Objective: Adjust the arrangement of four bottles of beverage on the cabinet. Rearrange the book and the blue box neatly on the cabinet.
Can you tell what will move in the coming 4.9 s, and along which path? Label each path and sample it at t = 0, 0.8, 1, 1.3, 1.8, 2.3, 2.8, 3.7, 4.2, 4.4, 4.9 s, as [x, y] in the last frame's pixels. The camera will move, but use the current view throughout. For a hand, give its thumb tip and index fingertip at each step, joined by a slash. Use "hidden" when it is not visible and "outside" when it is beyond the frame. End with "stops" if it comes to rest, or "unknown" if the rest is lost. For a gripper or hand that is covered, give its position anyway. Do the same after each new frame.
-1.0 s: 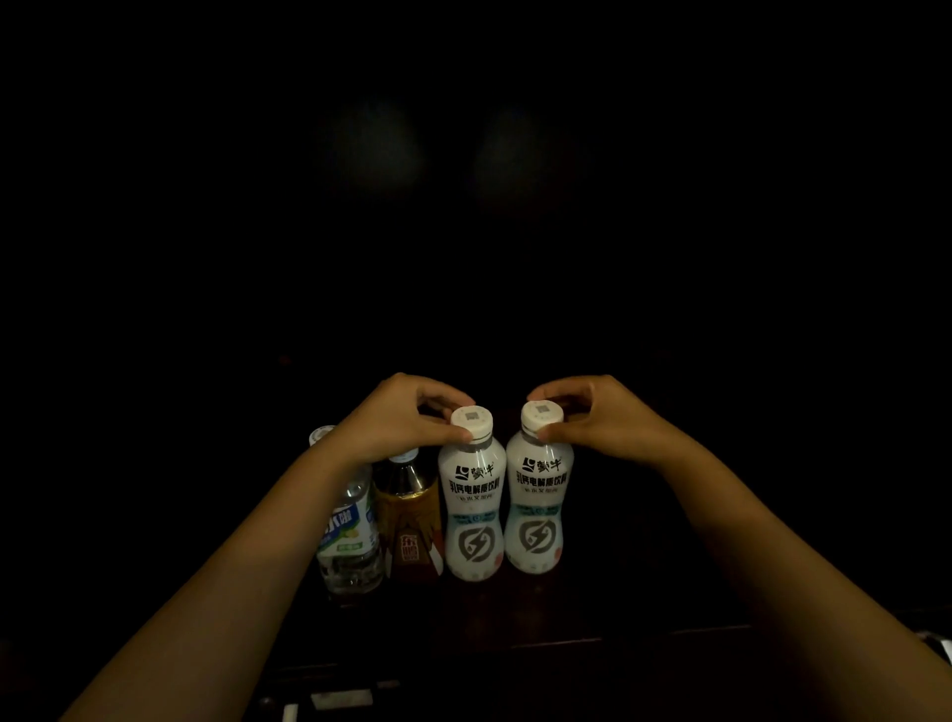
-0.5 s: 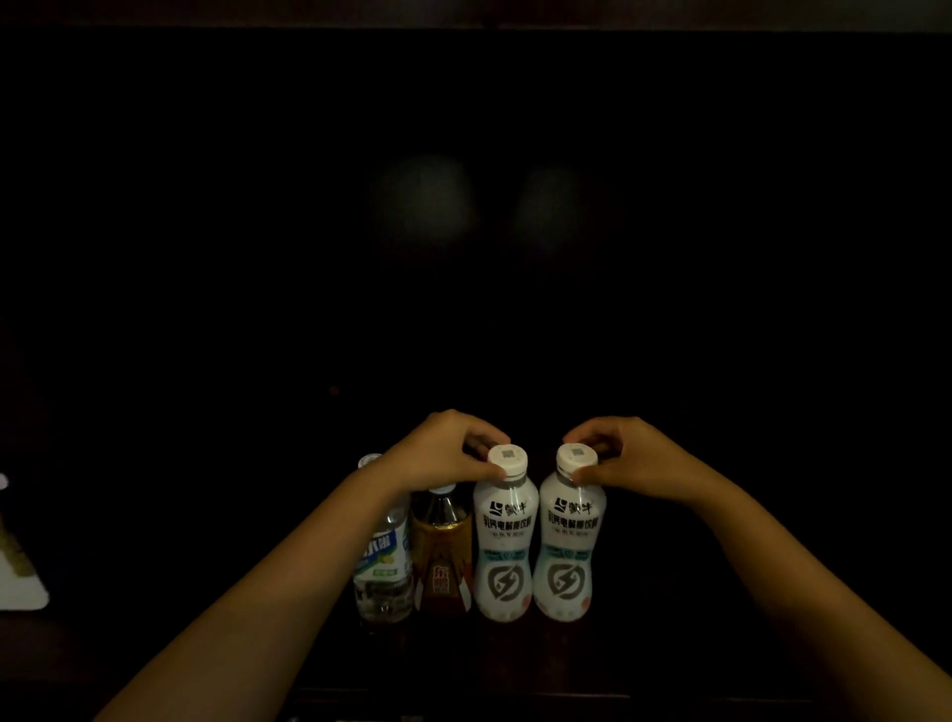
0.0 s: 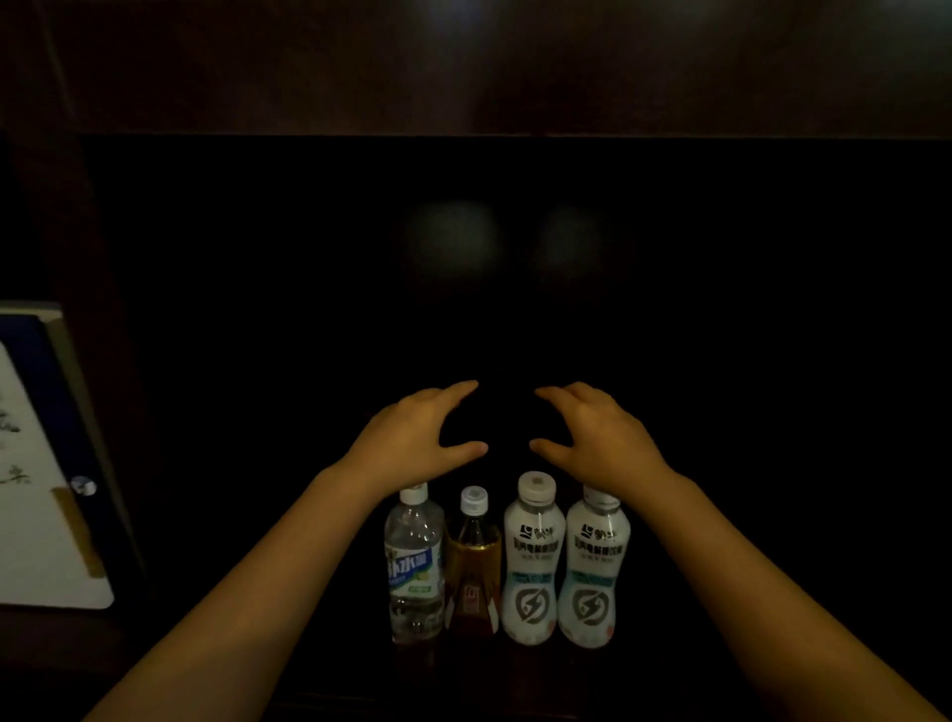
white and blue book-shaped box: [48, 462] [48, 462] [48, 462] [48, 462] [48, 462] [38, 467] [21, 457] outside outside stops
left hand: [484, 443]/[472, 369] outside outside outside outside outside outside outside outside outside outside
right hand: [531, 438]/[539, 380] outside/[45, 600] outside outside [46, 445]/[110, 407] [86, 409]/[142, 366] [71, 406]/[114, 377] [31, 409]/[84, 375] outside outside outside

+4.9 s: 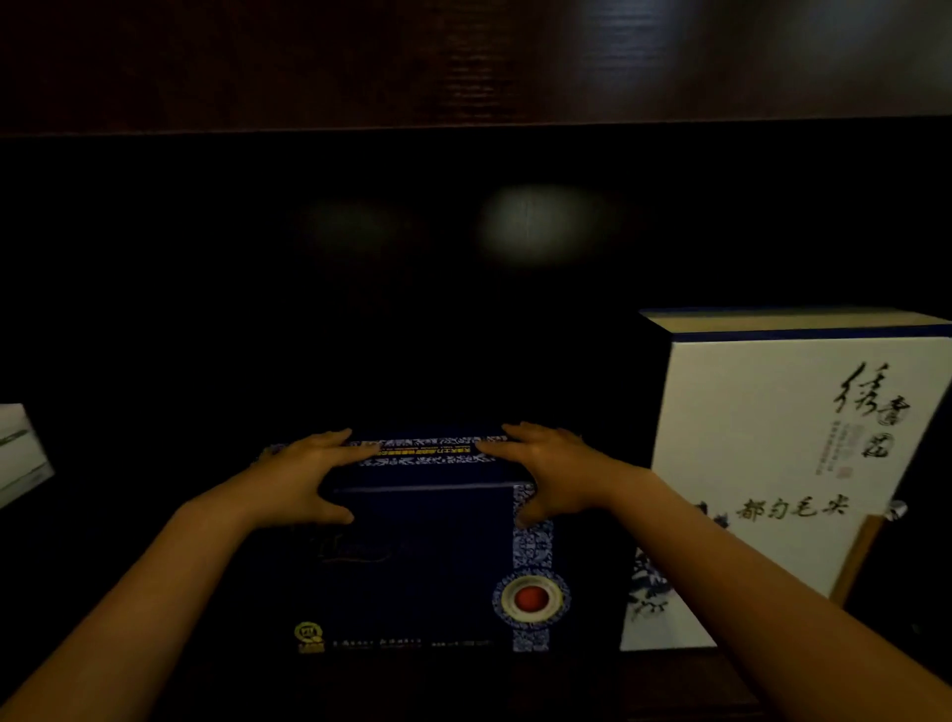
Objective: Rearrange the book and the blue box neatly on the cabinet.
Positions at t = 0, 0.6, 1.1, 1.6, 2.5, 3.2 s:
dark blue gift box: [424, 548] [424, 547] [433, 552] [442, 560] [446, 557] [450, 564]
left hand: [354, 521]/[373, 431] [359, 517]/[349, 434] [371, 520]/[360, 439] [379, 523]/[369, 443] [388, 523]/[374, 444] [396, 532]/[382, 465]
right hand: [515, 518]/[481, 434] [522, 511]/[495, 440] [539, 506]/[524, 444] [555, 513]/[536, 453] [561, 512]/[541, 456] [558, 512]/[547, 465]

